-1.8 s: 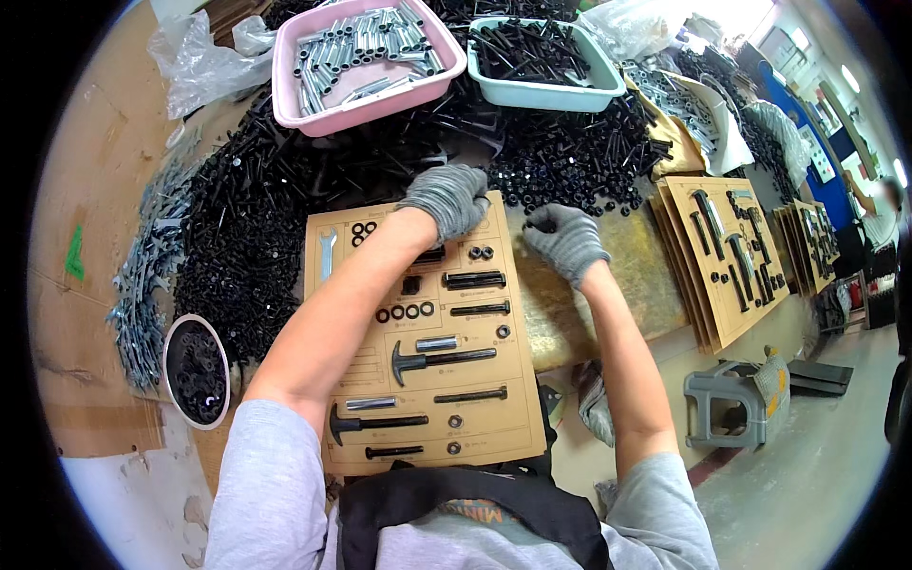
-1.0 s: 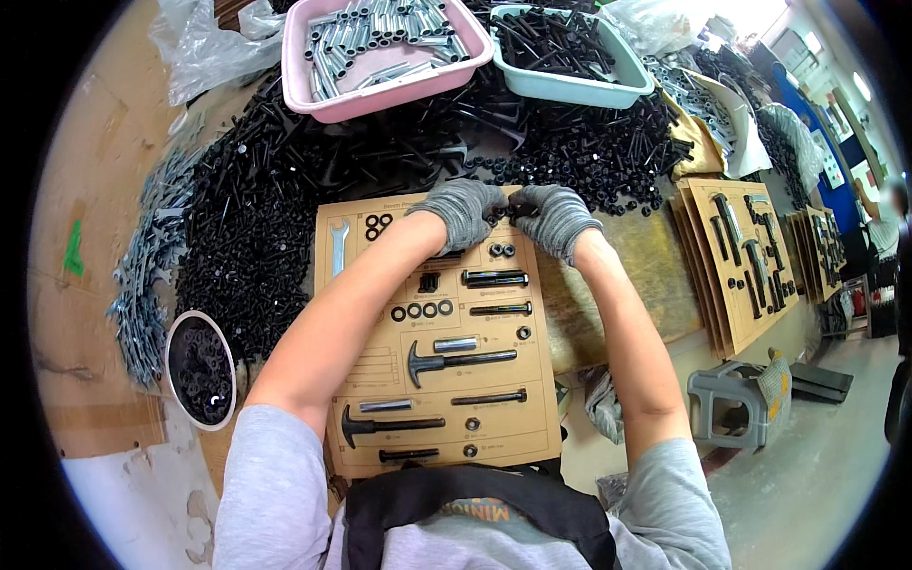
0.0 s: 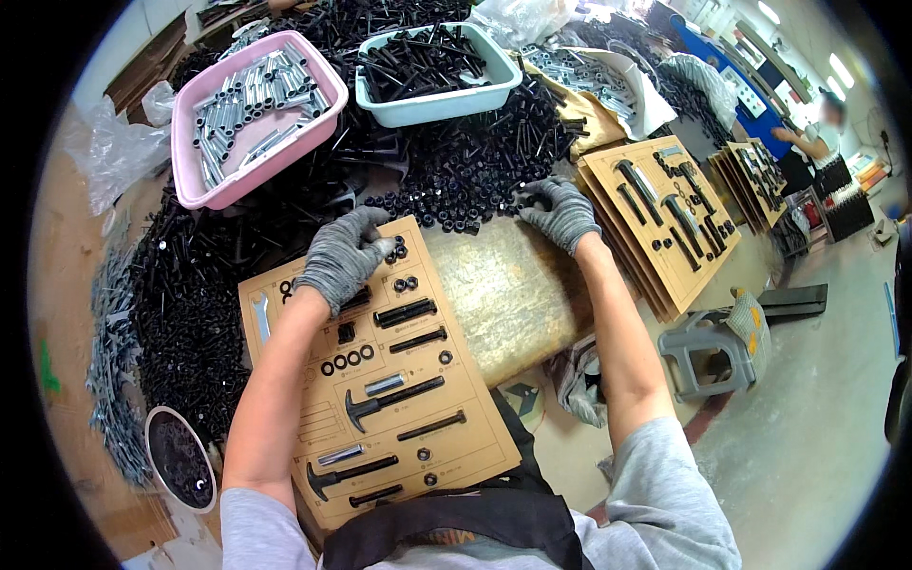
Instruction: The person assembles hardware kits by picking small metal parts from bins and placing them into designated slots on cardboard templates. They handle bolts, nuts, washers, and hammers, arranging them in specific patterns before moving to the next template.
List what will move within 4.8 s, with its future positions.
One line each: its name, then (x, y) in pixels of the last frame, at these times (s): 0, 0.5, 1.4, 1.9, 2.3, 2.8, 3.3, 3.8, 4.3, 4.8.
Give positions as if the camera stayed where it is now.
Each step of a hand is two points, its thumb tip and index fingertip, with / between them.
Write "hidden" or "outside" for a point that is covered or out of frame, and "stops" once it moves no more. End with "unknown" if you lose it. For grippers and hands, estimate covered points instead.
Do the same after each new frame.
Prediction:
black nuts (square group): (395, 249) (395, 249) (395, 249) (395, 249) (395, 249) (395, 249) (395, 249) (395, 249) (395, 249) (428, 263)
black nuts (row of four): (524, 197) (503, 265) (525, 265) (523, 271) (465, 298) (384, 336) (307, 372) (299, 375) (299, 375) (310, 376)
left hand: (391, 246)/(383, 220) (487, 262)/(484, 245) (518, 283)/(517, 249) (517, 261)/(516, 253) (541, 266)/(538, 263) (294, 376)/(289, 361) (302, 384)/(295, 369) (267, 408)/(259, 395) (330, 520)/(326, 511) (310, 514)/(309, 512)
right hand: (527, 214)/(534, 193) (508, 273)/(515, 259) (558, 280)/(560, 268) (544, 271)/(545, 260) (551, 267)/(553, 257) (377, 342)/(375, 325) (322, 372)/(322, 361) (366, 270)/(359, 255) (428, 197)/(428, 193) (453, 215)/(456, 211)

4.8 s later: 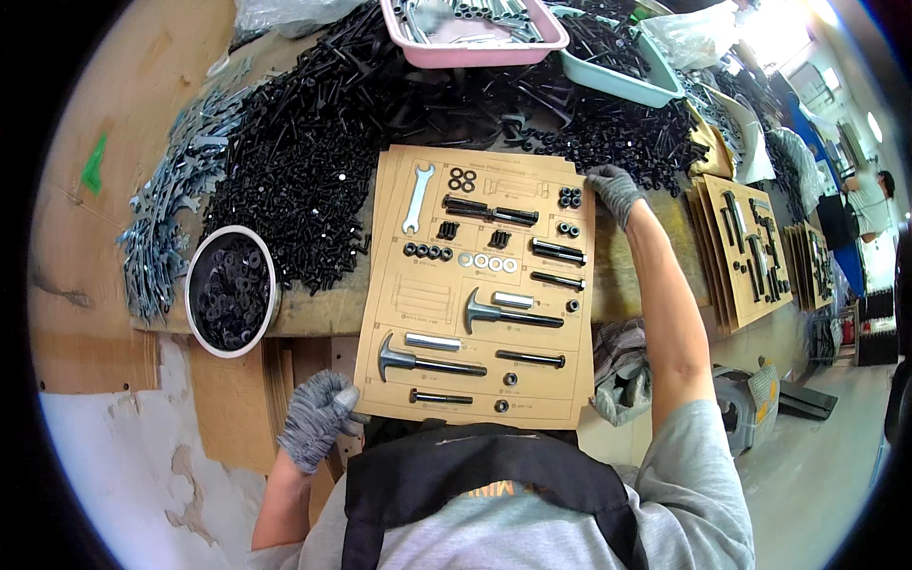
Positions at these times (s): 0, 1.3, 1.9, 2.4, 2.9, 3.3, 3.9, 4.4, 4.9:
cardboard template filled with hardware: (482, 282) (719, 254) (744, 249) (730, 247) (752, 243) stops
stack of printed cardboard templates: hidden (506, 297) (506, 297) (506, 297) (506, 297) (488, 273) (475, 273) stops
black nuts (square group): (570, 198) (790, 264) (801, 282) (786, 281) hidden hidden hidden hidden hidden
black nuts (row of four): (428, 252) (751, 202) (772, 208) (760, 209) hidden hidden hidden hidden hidden
left hand: (356, 396)/(352, 395) (668, 211)/(643, 198) (705, 162)/(704, 159) (693, 162)/(695, 159) (633, 224)/(629, 210) (387, 288)/(371, 251) (376, 297)/(361, 262) (387, 300)/(377, 265) (393, 300)/(380, 263)
right hand: (584, 176)/(584, 175) (783, 279)/(781, 271) (800, 294)/(800, 295) (784, 293)/(784, 294) (792, 288)/(790, 282) (583, 298)/(592, 269) (642, 141)/(668, 141) (656, 144)/(668, 135) (576, 171)/(573, 162)

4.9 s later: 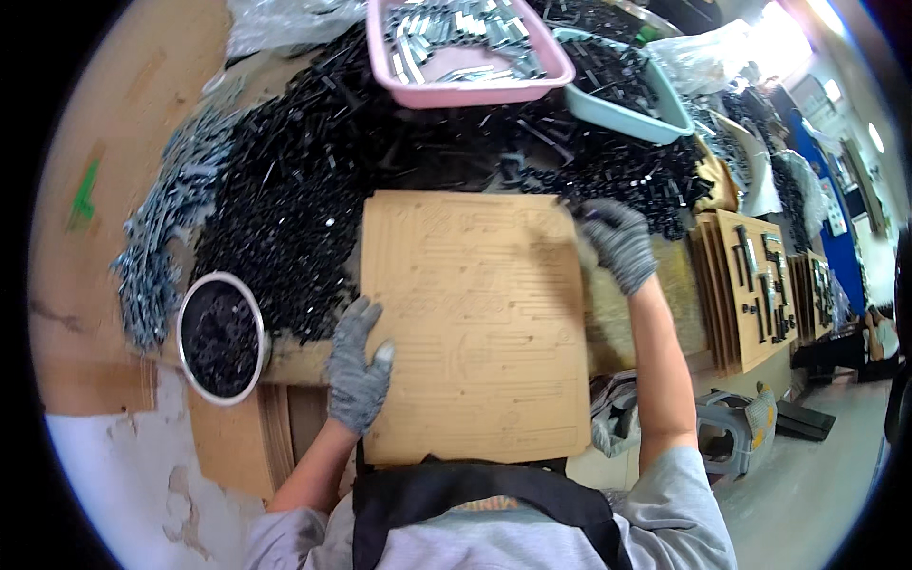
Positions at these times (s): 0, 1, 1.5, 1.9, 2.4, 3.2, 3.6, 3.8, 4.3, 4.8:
long black bolt: hidden (424, 248) (446, 244) (444, 243) (444, 243) (454, 250) (445, 245) stops
long black bolt: hidden (533, 257) (452, 251) (448, 250) (448, 250) (456, 256) (447, 252) stops
long black bolt: hidden (475, 280) (475, 280) (488, 270) (486, 275) (494, 251) stops
long black bolt: hidden (469, 325) (469, 325) (470, 321) (484, 282) (494, 256) stops
handful of short black screws: hidden hidden hidden hidden hidden hidden hidden hidden (321, 264) (414, 289)
left hand: (387, 349)/(374, 311) (404, 255)/(404, 247) (434, 250)/(436, 237) (458, 326)/(444, 318) (442, 256)/(437, 227) (450, 260)/(452, 245) (439, 254)/(431, 222) (352, 330)/(318, 296) (345, 283)/(328, 256) (424, 295)/(420, 283)
right hand: (581, 218)/(578, 207) (551, 267)/(537, 241) (480, 264)/(488, 244) (492, 278)/(507, 268) (498, 288)/(500, 272) (494, 261)/(495, 246) (508, 256)/(508, 230) (517, 315)/(521, 286) (599, 258)/(596, 238) (545, 283)/(543, 273)

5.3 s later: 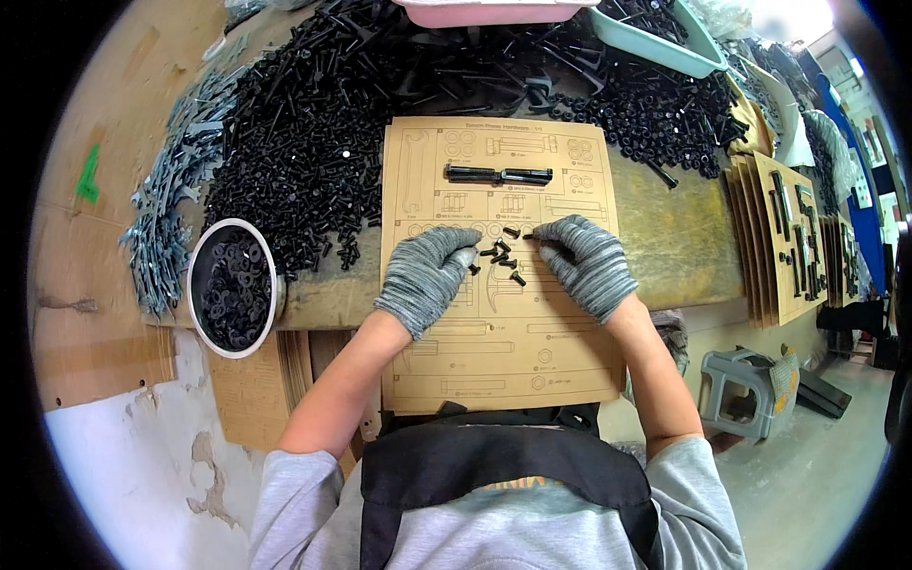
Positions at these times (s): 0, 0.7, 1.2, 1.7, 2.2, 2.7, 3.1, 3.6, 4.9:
handful of short black screws: (500, 255) (507, 250) (502, 252) (503, 249) (507, 244) (507, 247) (505, 252) (509, 248) (465, 212)
left hand: (468, 251)/(477, 236) (510, 218)/(508, 197) (478, 227)/(475, 212) (485, 222)/(477, 211) (509, 216)/(497, 197) (513, 214)/(508, 192) (480, 247)/(478, 227) (492, 247)/(487, 237) (453, 222)/(440, 211)
right hand: (544, 247)/(543, 234) (535, 205)/(528, 194) (532, 217)/(534, 207) (538, 195)/(533, 187) (534, 198)/(528, 192) (529, 203)/(528, 195) (522, 230)/(519, 220) (524, 230)/(526, 226) (471, 196)/(478, 192)

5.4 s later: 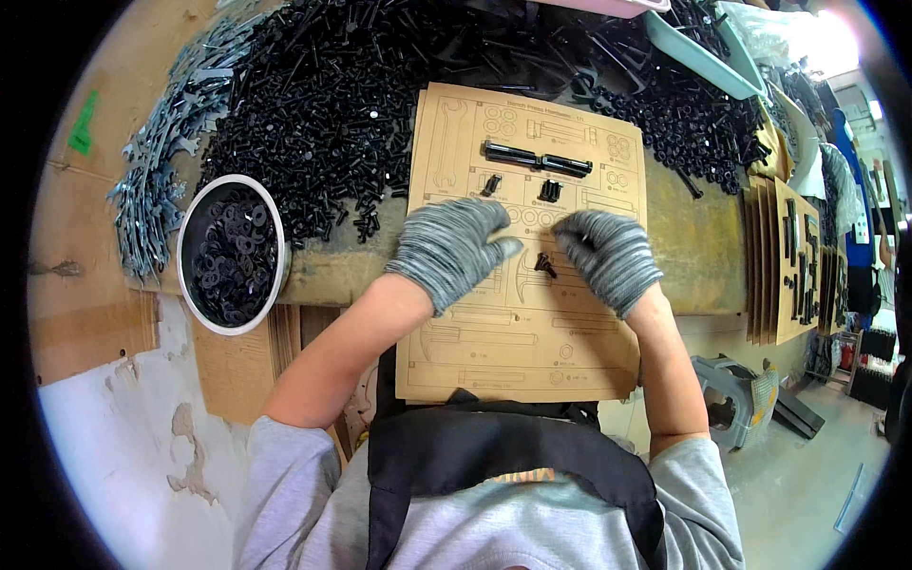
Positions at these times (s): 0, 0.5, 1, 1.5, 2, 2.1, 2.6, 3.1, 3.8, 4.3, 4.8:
handful of short black screws: (522, 192) (499, 191) (489, 188) stops
pair of long black bolts: hidden hidden hidden hidden hidden hidden hidden hidden hidden (198, 85) (573, 238)
left hand: (511, 244)/(492, 229) (473, 220)/(464, 212) (487, 201)/(484, 173) (490, 200)/(485, 172) (487, 197)/(484, 174) (487, 195)/(484, 171) (468, 205)/(463, 195) (372, 237)/(368, 209) (265, 86)/(252, 73) (224, 82)/(222, 74) (555, 229)/(552, 207)
right hand: (558, 235)/(560, 230) (531, 208)/(540, 208) (512, 180)/(510, 175) (511, 185)/(508, 177) (511, 184)/(507, 175) (512, 184)/(511, 176) (525, 210)/(530, 207) (461, 245)/(458, 235) (386, 274)/(388, 264) (383, 264)/(381, 244) (591, 227)/(590, 213)

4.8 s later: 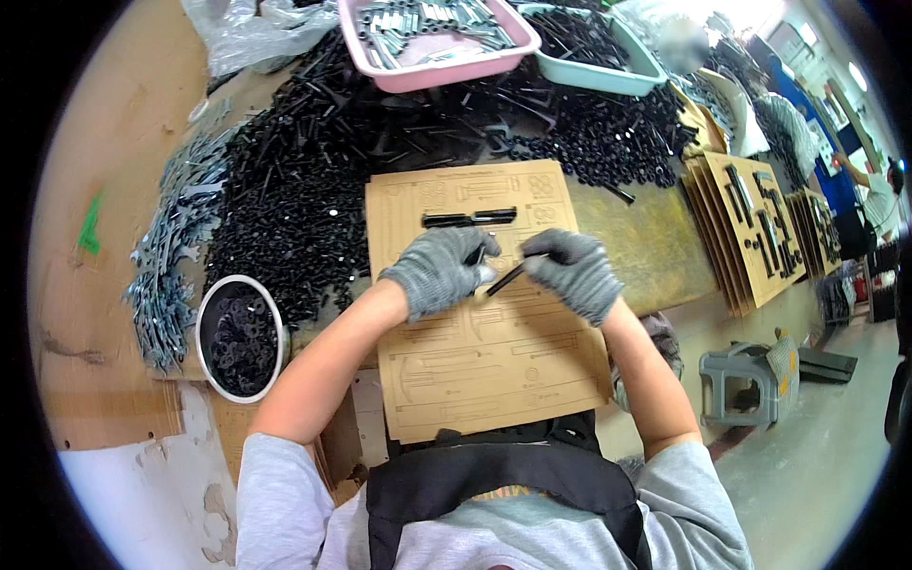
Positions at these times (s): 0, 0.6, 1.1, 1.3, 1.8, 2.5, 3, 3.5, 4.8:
pair of long black bolts: (496, 274) (559, 239) (549, 237) stops
medium black bolt: hidden hidden hidden hidden hidden (397, 233) (514, 294) (483, 387) (462, 412)
medium black bolt: hidden hidden hidden hidden hidden (403, 230) (571, 279) (548, 275) (552, 268)
left hand: (491, 271)/(488, 253) (537, 248)/(533, 235) (526, 250)/(523, 239) (522, 232)/(512, 215) (269, 171)/(248, 164) (370, 260)/(369, 242) (497, 336)/(499, 321) (458, 397)/(465, 366) (526, 273)/(520, 264)
right hand: (525, 261)/(523, 250) (564, 255)/(570, 240) (564, 251)/(571, 237) (590, 243)/(598, 225) (603, 231)/(602, 224) (542, 295)/(528, 290) (565, 289)/(559, 281) (535, 344)/(530, 320) (570, 273)/(572, 259)

